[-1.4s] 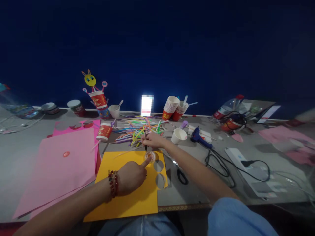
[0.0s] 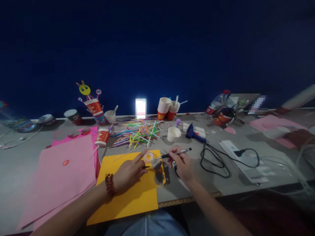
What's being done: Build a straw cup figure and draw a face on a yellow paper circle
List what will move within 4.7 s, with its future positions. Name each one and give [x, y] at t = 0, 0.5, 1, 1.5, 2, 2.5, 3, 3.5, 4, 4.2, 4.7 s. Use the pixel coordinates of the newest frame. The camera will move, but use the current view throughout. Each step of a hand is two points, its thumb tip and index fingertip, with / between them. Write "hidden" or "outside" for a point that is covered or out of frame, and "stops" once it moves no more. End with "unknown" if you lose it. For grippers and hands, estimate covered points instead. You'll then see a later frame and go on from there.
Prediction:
black-handled scissors: [176, 169] [176, 169] [176, 169] [176, 169] [176, 169] [176, 169] [176, 169] [176, 164] [179, 165] [180, 165] [189, 166]
black and silver marker pen: [174, 153] [167, 174] [171, 179] [172, 152] [168, 143] stops
small tape roll: [149, 157] [149, 157] [149, 157] [147, 159] [140, 146] [118, 153] [113, 147] stops
left hand: [152, 170]/[150, 173] [155, 175]/[155, 177] [159, 185]/[156, 186] [155, 162]/[153, 153] [148, 150]/[147, 146] [126, 156]/[125, 151] [123, 150]/[116, 141] [151, 169]/[152, 154] [150, 170]/[148, 156] [148, 165]/[150, 151] [148, 162]/[155, 151]
right hand: [176, 152]/[176, 156] [169, 171]/[168, 174] [171, 176]/[170, 184] [178, 153]/[173, 151] [180, 160]/[174, 156] [169, 176]/[165, 166] [171, 175]/[164, 168] [187, 168]/[185, 161] [193, 169]/[192, 169] [194, 170]/[193, 168] [196, 172]/[195, 169]

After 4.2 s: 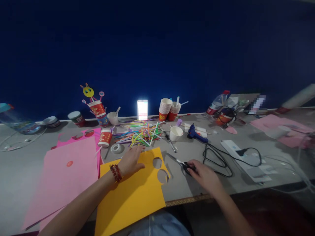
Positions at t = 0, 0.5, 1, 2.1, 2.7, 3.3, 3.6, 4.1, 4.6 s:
yellow paper sheet: [133, 188] [131, 187] [138, 194] [138, 175] [132, 190] [135, 192] [138, 196] [134, 182] [140, 182]
black-handled scissors: [183, 165] [192, 164] [185, 161] [178, 158] [180, 156] [169, 180] [168, 177] [173, 175] [174, 184]
left hand: [151, 165]/[153, 151] [152, 162]/[158, 151] [162, 163]/[170, 163] [101, 153]/[91, 139] [160, 157]/[158, 158] [156, 153]/[152, 155] [157, 158]/[153, 160] [147, 149]/[146, 149] [145, 147]/[143, 147]
right hand: [197, 169]/[196, 168] [199, 171]/[198, 168] [182, 169]/[186, 159] [174, 168]/[180, 157] [183, 163]/[190, 152] [186, 191]/[182, 194] [177, 185]/[173, 182] [182, 184]/[181, 184] [184, 198]/[186, 200]

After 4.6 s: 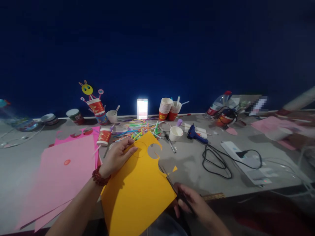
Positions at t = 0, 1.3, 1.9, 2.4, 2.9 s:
yellow paper sheet: [136, 187] [129, 189] [137, 192] [142, 195] [146, 197]
black-handled scissors: [173, 187] [174, 181] [172, 182] [162, 169] [162, 168]
left hand: [143, 147]/[142, 146] [141, 147]/[138, 148] [146, 153]/[143, 154] [153, 154]/[151, 157] [155, 155]/[153, 157]
right hand: [182, 199]/[185, 201] [178, 184]/[177, 184] [179, 194]/[180, 193] [166, 175]/[168, 181] [167, 172]/[171, 180]

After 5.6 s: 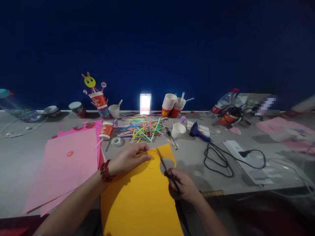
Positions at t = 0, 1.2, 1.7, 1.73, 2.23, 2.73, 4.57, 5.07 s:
yellow paper sheet: [139, 197] [129, 198] [124, 200] [124, 200] [129, 198] [140, 173] [107, 149] [114, 148]
black-handled scissors: hidden [171, 176] [172, 177] [172, 177] [170, 175] [177, 171] [170, 167] [169, 165]
left hand: [158, 155]/[155, 156] [158, 160]/[155, 159] [158, 162]/[156, 161] [158, 162]/[155, 161] [161, 158]/[157, 155] [163, 232]/outside [132, 177]/[133, 182] [136, 172]/[138, 185]

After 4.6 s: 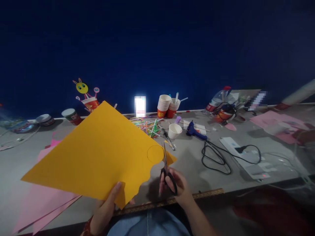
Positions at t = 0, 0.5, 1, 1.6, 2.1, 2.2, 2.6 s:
yellow paper sheet: [101, 156] [108, 155] [106, 154] [103, 152] [104, 149] [104, 149] [107, 146]
left hand: [129, 184]/[130, 189] [132, 179]/[135, 192] [128, 179]/[131, 189] [124, 177]/[128, 193] [124, 175]/[127, 190] [123, 175]/[126, 190] [119, 173]/[120, 191]
right hand: [172, 176]/[171, 183] [170, 173]/[173, 181] [170, 174]/[173, 183] [173, 179]/[177, 187] [175, 180]/[179, 189] stops

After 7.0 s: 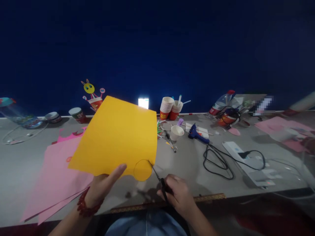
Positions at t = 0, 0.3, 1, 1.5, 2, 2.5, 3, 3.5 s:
yellow paper sheet: hidden [129, 132] [135, 136] [140, 136] [142, 138] [145, 139] [148, 140] [151, 141]
black-handled scissors: [161, 182] [162, 187] [161, 185] [162, 185] [161, 186] [162, 187] [163, 188] [164, 190]
right hand: [166, 190]/[176, 194] [172, 197]/[170, 203] [170, 192]/[170, 201] [170, 192]/[171, 201] [169, 193]/[173, 202] [170, 194]/[175, 202] [171, 195]/[178, 202] [171, 197]/[180, 202]

